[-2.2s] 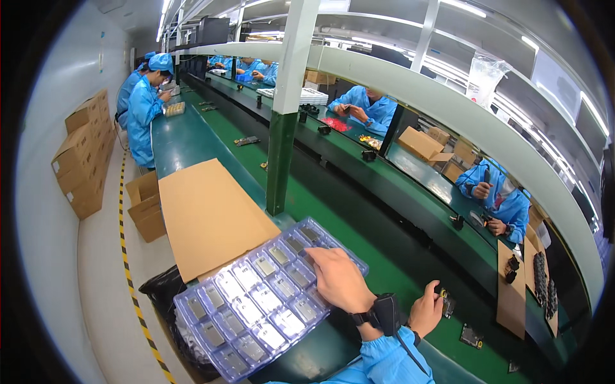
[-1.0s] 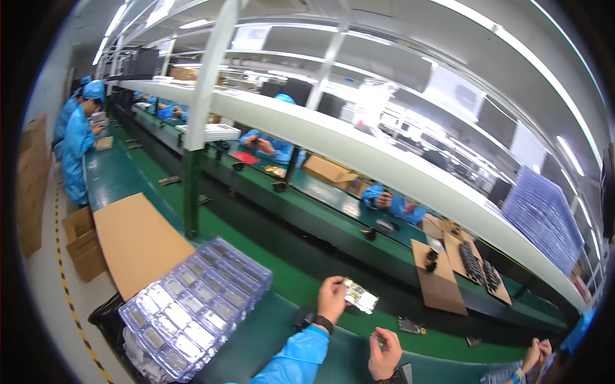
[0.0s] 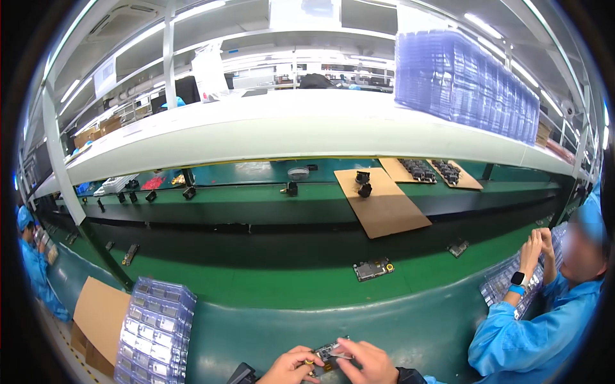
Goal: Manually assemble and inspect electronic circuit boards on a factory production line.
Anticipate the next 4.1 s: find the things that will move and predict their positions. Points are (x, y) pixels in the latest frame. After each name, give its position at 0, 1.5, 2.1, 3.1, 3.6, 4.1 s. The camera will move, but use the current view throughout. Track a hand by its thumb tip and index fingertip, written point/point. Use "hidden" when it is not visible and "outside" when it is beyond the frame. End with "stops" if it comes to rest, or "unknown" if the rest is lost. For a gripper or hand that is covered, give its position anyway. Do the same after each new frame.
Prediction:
small metal shield cover: (339, 352) (323, 354) (325, 361) (328, 363) stops
left hand: (315, 364)/(322, 362) (300, 366)/(315, 351) (308, 370)/(315, 349) (311, 369)/(317, 353) (312, 370)/(317, 356) (317, 365)/(313, 359)
right hand: (345, 359)/(342, 342) (339, 370)/(335, 363) stops

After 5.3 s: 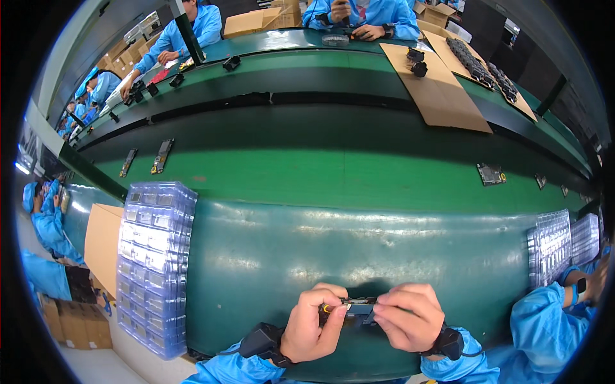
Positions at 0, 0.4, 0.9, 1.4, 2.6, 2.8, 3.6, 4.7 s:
circuit board with yellow ring: (354, 311) (362, 314) (364, 316) (366, 316) (363, 318) (364, 313) (364, 312) (364, 321)
left hand: (346, 309)/(335, 299) (348, 309)/(340, 297) (349, 310)/(343, 295) (353, 314)/(346, 304) (353, 314)/(344, 299) (348, 307)/(342, 290) (350, 310)/(352, 292) (351, 312)/(354, 288)
right hand: (376, 317)/(375, 310) (374, 311)/(375, 294) (373, 312)/(377, 287) (370, 319)/(380, 303) (369, 319)/(376, 301) (369, 320)/(369, 292) (372, 307)/(373, 285) (373, 312)/(376, 300)

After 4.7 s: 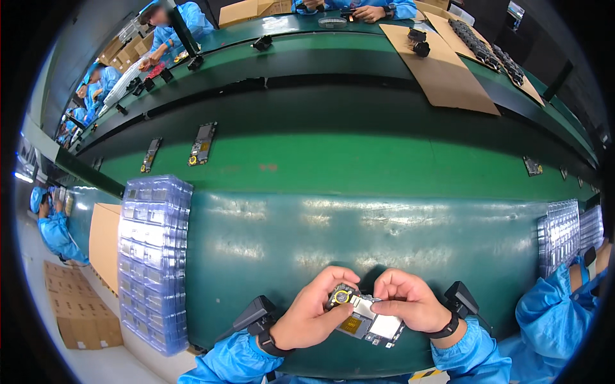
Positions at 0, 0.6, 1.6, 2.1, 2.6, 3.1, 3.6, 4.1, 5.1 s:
circuit board with yellow ring: (366, 316) (357, 315) (379, 165) (255, 118) (284, 117) (302, 122) (322, 128) stops
small metal shield cover: (363, 307) (358, 310) (352, 183) hidden hidden hidden hidden hidden hidden
left hand: (352, 307)/(356, 282) (351, 299)/(356, 282) (326, 212)/(303, 194) (264, 195)/(297, 173) (266, 195)/(301, 174) (264, 182)/(297, 159) (254, 193)/(285, 186) (245, 198)/(270, 195) (334, 212)/(331, 199)
right hand: (376, 307)/(379, 295) (368, 311)/(363, 295) (370, 189)/(368, 194) (222, 127)/(222, 126) (230, 138)/(226, 143) (157, 183)/(155, 173) (152, 306)/(138, 302) (162, 329)/(146, 321) (331, 172)/(335, 138)

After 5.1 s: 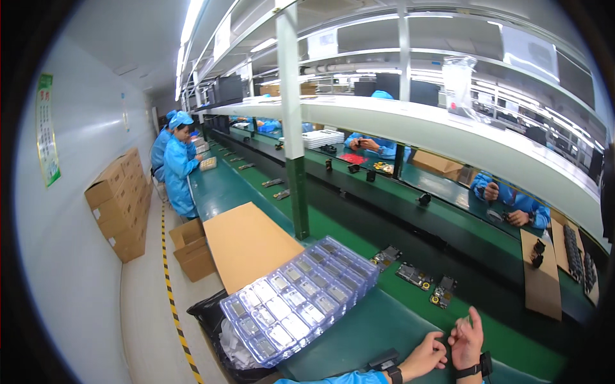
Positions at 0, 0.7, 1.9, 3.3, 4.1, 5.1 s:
circuit board with yellow ring: (386, 257) (386, 257) (386, 257) (386, 257) (411, 279) (438, 378)
small metal shield cover: hidden (463, 335) (453, 344) (453, 380) hidden (458, 378)
left hand: (444, 348)/(446, 340) (437, 349)/(439, 339) (433, 357)/(435, 344) (408, 291)/(398, 271) (398, 284)/(392, 271) (433, 365)/(436, 359)
right hand: (464, 323)/(473, 306) (474, 330)/(460, 333) (463, 338)/(460, 336) outside/(458, 377) (456, 382)/(462, 375) outside/(466, 380)

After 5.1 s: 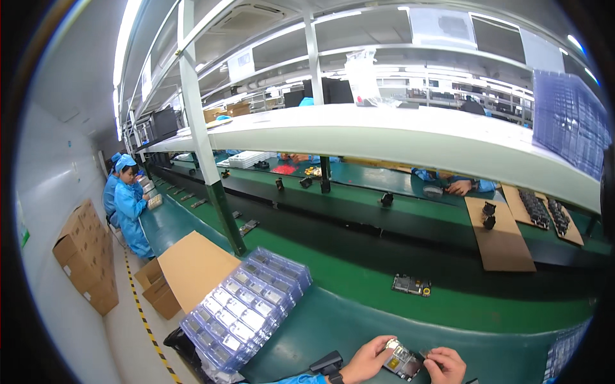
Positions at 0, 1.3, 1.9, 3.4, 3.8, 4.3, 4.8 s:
circuit board with yellow ring: (403, 360) (415, 356) (413, 357) (418, 357) stops
small metal shield cover: (422, 357) (408, 372) (405, 373) (403, 377) stops
left hand: (392, 349)/(395, 341) (393, 369)/(403, 358) (394, 371)/(403, 361) (396, 378)/(398, 367) (397, 381)/(397, 370) (397, 379)/(398, 363) (394, 374)/(398, 364)
right hand: (429, 363)/(432, 358) outside/(413, 375) outside/(413, 376) outside/(412, 373) outside/(411, 377) (408, 381)/(411, 370) (407, 380)/(409, 370)

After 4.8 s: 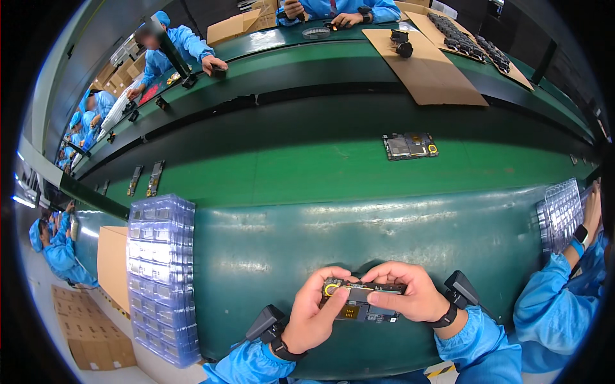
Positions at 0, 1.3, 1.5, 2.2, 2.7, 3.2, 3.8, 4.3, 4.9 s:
circuit board with yellow ring: (362, 300) (367, 301) (355, 311) (312, 165) (274, 194) stops
small metal shield cover: (357, 294) (357, 294) (355, 298) (339, 146) hidden hidden hidden hidden hidden
small metal shield cover: hidden hidden hidden hidden hidden (140, 213) (140, 213) (140, 213) (159, 213)
left hand: (347, 293)/(346, 274) (347, 302)/(349, 274) (346, 300)/(347, 262) (292, 228)/(278, 213) (311, 222)/(298, 206) unknown
right hand: (368, 298)/(364, 279) (392, 264)/(364, 277) (383, 286)/(363, 287) (351, 173)/(343, 169) (322, 207)/(318, 194) (171, 269)/(164, 255) (147, 220)/(143, 210) (152, 223)/(147, 214) (164, 213)/(158, 210)

